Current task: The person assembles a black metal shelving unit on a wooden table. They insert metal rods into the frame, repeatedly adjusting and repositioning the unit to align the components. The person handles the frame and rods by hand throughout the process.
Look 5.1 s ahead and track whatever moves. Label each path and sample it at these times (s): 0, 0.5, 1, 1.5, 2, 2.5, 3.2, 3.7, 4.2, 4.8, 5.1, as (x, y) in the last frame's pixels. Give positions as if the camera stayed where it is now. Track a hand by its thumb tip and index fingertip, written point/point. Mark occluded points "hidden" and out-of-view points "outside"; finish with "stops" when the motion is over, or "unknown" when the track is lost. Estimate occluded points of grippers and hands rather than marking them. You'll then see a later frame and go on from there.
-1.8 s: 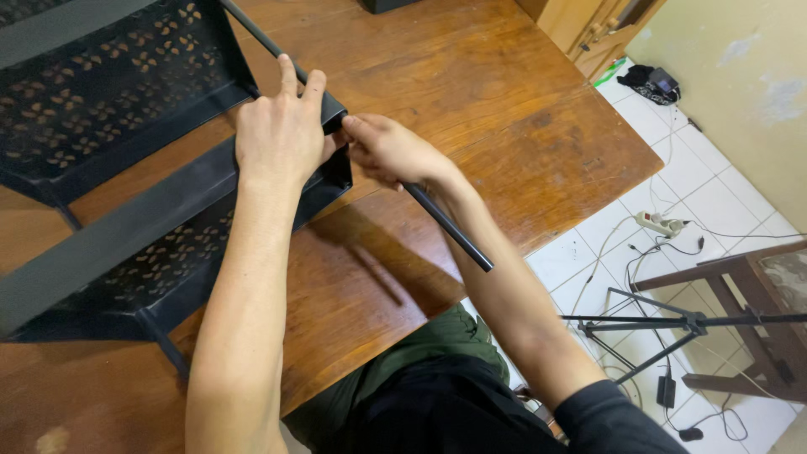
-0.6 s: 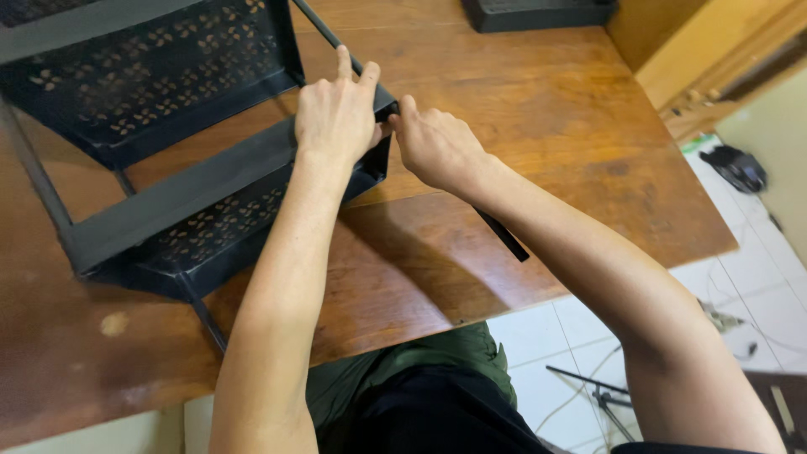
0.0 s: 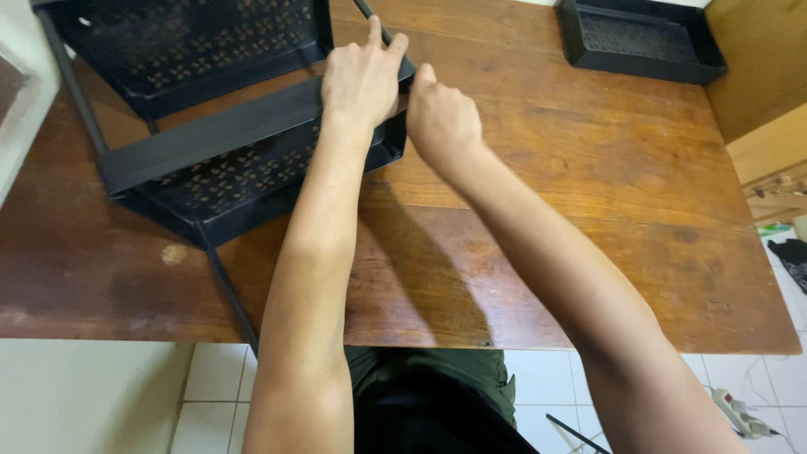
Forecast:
black shelving unit: (208, 69) (208, 60) (208, 56) (207, 54) (208, 56) (210, 55) (203, 45) (207, 43) (205, 47) (195, 34) (203, 35)
black metal rod: (497, 185) (472, 153) (476, 123) hidden hidden hidden (489, 133) (493, 142) (494, 152) (514, 109) (535, 99)
black metal rod: (232, 299) (232, 299) (232, 299) (232, 299) (232, 299) (232, 299) (232, 299) (232, 299) (232, 299) (334, 307) (328, 234)
left hand: (386, 73)/(399, 28) (412, 92)/(396, 24) (402, 66)/(396, 4) (391, 67)/(395, 13) (397, 65)/(397, 12) (396, 66)/(397, 16) (414, 72)/(396, 12) (406, 75)/(400, 15) (414, 74)/(400, 14) (421, 80)/(405, 3) (419, 71)/outside
right hand: (419, 92)/(427, 89) (456, 50)/(458, 74) (422, 60)/(427, 91) (426, 74)/(436, 78) (428, 71)/(436, 75) (429, 70)/(439, 74) (426, 59)/(427, 81) (433, 65)/(424, 85) (426, 74)/(435, 86) (495, 76)/(483, 64) (525, 43)/(502, 64)

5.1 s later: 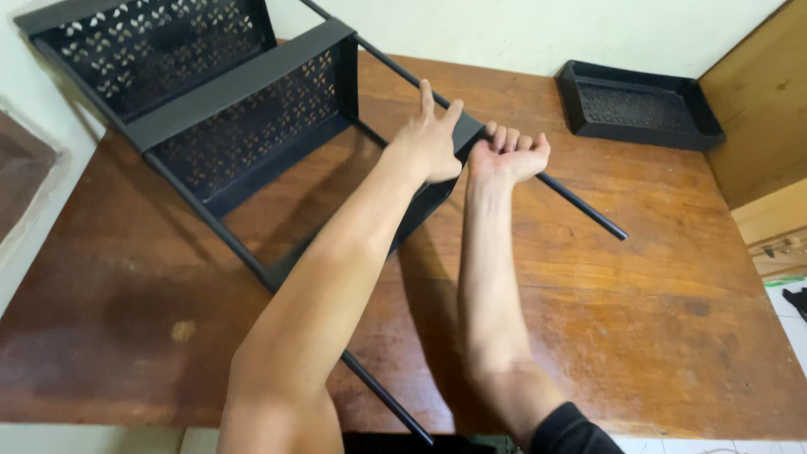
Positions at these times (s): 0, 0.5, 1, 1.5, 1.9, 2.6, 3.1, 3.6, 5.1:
black shelving unit: (240, 132) (245, 121) (243, 122) (255, 125) (243, 135) (254, 155) (246, 155) (249, 156) (248, 147)
black metal rod: (555, 185) (556, 185) (554, 183) (553, 181) (547, 182) (582, 231) (528, 195) hidden (521, 184)
black metal rod: (372, 382) (359, 359) (361, 359) (361, 361) (369, 390) (326, 383) stops
left hand: (442, 160)/(456, 96) (446, 157)/(454, 94) (442, 155)/(453, 92) (439, 152)/(455, 91) (447, 154)/(436, 91) (461, 140)/(430, 93) (447, 143)/(425, 103) (443, 145)/(433, 102) (450, 143)/(433, 95)
right hand: (544, 135)/(522, 155) (549, 144)/(521, 157) (545, 131)/(517, 158) (530, 139)/(509, 151) (491, 167)/(498, 164) (463, 135)/(477, 140) (461, 138)/(466, 156) (459, 137)/(468, 147) (468, 130)/(461, 155)

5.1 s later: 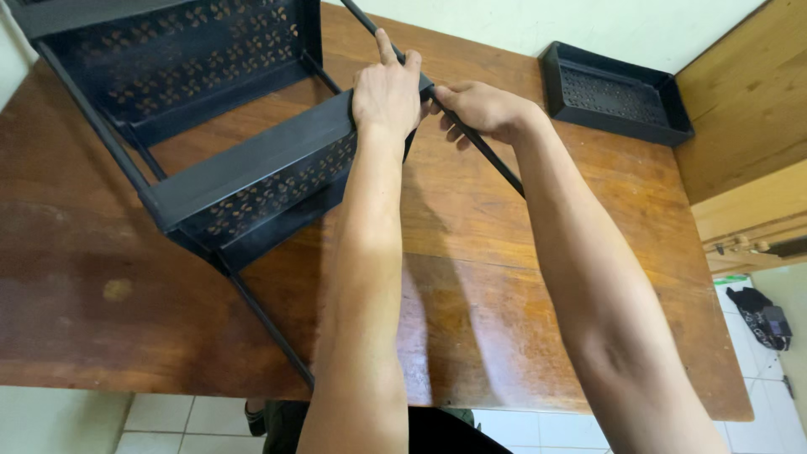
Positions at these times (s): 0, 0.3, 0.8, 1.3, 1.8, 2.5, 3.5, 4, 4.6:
black metal rod: (487, 153) (502, 163) (530, 181) (508, 194) (497, 173) (468, 162) (486, 168) (534, 158) (599, 108)
left hand: (420, 106)/(405, 52) (421, 105)/(404, 55) (427, 113)/(407, 59) (481, 166)/(470, 135) (417, 195)/(424, 180) (387, 168)/(389, 148) (408, 168)/(409, 152) (508, 156)/(509, 143) (461, 151)/(460, 137)
right hand: (439, 92)/(430, 118) (429, 104)/(440, 106) (450, 127)/(466, 128) (563, 160)/(540, 161) (576, 161)/(568, 149) (557, 178)/(575, 166) (568, 181)/(568, 173) (556, 176)/(555, 167) (600, 111)/(597, 104)

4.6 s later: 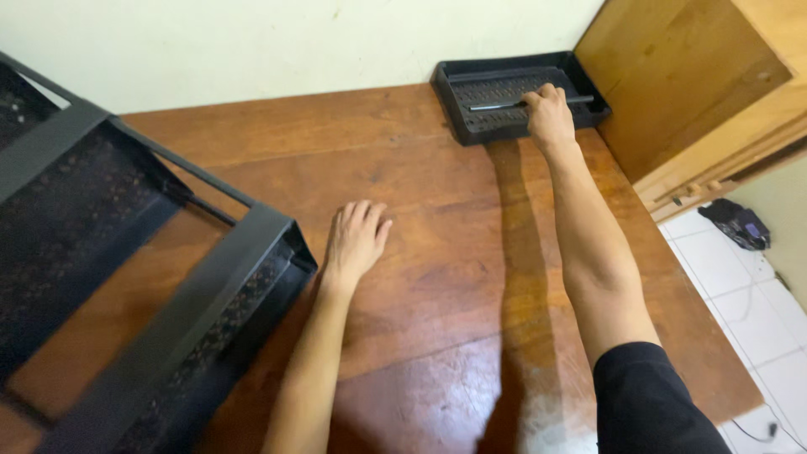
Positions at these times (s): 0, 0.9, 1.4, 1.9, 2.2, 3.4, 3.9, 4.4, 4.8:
black shelving unit: (88, 252) (88, 252) (88, 252) (88, 252) (88, 252) (158, 173) (127, 227) (38, 254) (49, 236)
black metal rod: (527, 105) (501, 105) (507, 78) stops
black metal rod: outside outside outside outside outside (382, 436) outside (493, 422) (440, 351)
left hand: (390, 223)/(383, 207) (389, 223)/(382, 212) (385, 222)/(376, 222) (305, 379)/(323, 367) outside (259, 308)/(139, 227) unknown
right hand: (530, 106)/(524, 99) (520, 114)/(508, 110) (477, 170)/(475, 149) (424, 255)/(421, 226) (343, 369)/(326, 345) (452, 409)/(411, 375) (532, 405)/(483, 352) (527, 382)/(486, 339) (463, 339)/(435, 313)

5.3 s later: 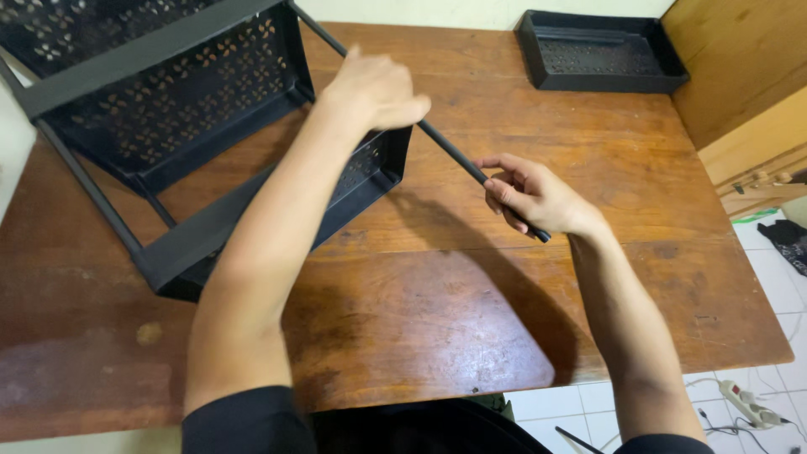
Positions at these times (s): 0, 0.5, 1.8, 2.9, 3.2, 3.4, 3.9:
black shelving unit: (183, 113) (182, 118) (186, 128) (196, 102) (202, 94) (231, 100) (256, 133)
black metal rod: (479, 175) (406, 110) hidden (478, 144) (482, 75) (505, 54) (563, 100)
left hand: (406, 108)/(389, 102) (391, 110)/(370, 67) (371, 109)/(364, 61) (158, 212)/(178, 207) (286, 199)/(272, 180) (361, 202)/(345, 180) (480, 110)/(459, 82)
right hand: (486, 184)/(469, 170) (417, 127)/(423, 123) (401, 111)/(408, 121) (393, 148)/(391, 133) (401, 108)/(404, 100) (419, 107)/(418, 105) (484, 130)/(484, 110)

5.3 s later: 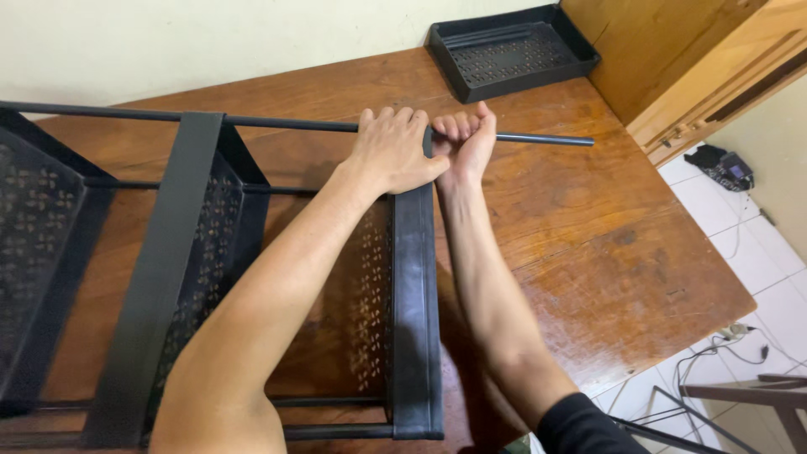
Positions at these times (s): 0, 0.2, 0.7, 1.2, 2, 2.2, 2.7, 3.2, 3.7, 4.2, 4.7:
black shelving unit: (189, 271) (195, 275) (190, 265) (193, 259) (196, 248) (197, 252) (189, 259) (186, 268) (176, 271) (200, 275) (172, 258)
black metal rod: (511, 137) (518, 137) (535, 151) (538, 153) (524, 150) (529, 156) (520, 149) (501, 135) (501, 134) (514, 119) (503, 121)
left hand: (441, 161)/(417, 129) (443, 168)/(420, 127) (443, 182)/(428, 135) (443, 179)/(428, 139) (441, 176)/(421, 136) (440, 178)/(422, 134) (435, 169)/(415, 129) (423, 160)/(400, 119) (421, 157)/(400, 117) (433, 149)/(418, 111) (423, 144)/(402, 101)
right hand: (486, 103)/(474, 131) (461, 145)/(449, 167) (441, 145)/(441, 152) (440, 155)/(434, 146) (448, 140)/(452, 140) (446, 154)/(447, 150) (444, 148)/(444, 143) (430, 136)/(429, 132) (428, 123)/(432, 128) (435, 117)/(436, 115) (427, 114)/(430, 116)

